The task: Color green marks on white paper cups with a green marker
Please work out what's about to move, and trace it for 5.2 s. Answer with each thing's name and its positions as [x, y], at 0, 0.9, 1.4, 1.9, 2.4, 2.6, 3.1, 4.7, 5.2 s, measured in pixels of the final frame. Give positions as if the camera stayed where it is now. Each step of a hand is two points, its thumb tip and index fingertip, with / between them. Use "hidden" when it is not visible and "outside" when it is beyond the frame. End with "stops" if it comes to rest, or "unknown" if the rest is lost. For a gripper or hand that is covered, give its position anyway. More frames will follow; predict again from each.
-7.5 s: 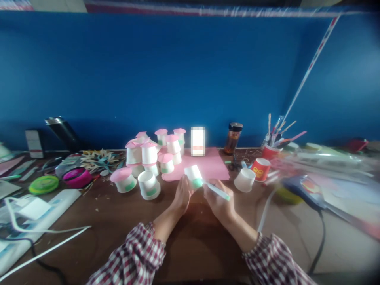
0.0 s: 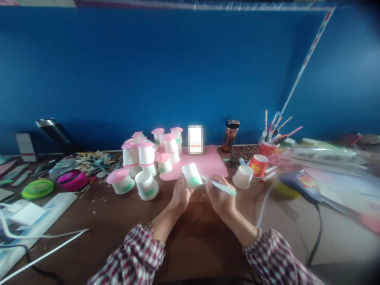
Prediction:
white paper cup with green marks: [192, 176] [187, 172] [184, 174] [191, 173] [197, 180] [197, 180] [198, 180] hidden [199, 180]
green marker: [221, 187] [210, 183] [215, 180] [226, 177] [225, 180] [223, 182] stops
left hand: [183, 172]/[190, 169] [181, 169]/[186, 167] [176, 170]/[185, 168] [183, 166]/[191, 167] [189, 170]/[199, 172] stops
right hand: [208, 181]/[208, 180] [214, 183]/[205, 172] [213, 177]/[210, 170] [218, 173]/[215, 169] [212, 177]/[211, 179] [211, 179]/[209, 181] stops

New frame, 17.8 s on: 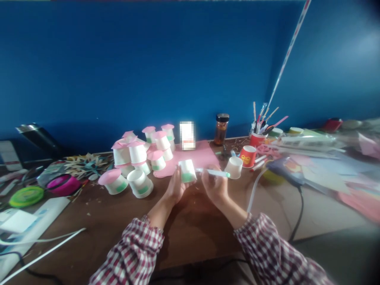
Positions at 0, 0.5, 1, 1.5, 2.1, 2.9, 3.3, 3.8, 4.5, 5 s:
left hand: [178, 165]/[188, 164] [182, 167]/[189, 166] [187, 168]/[192, 167] [190, 170]/[194, 169] stops

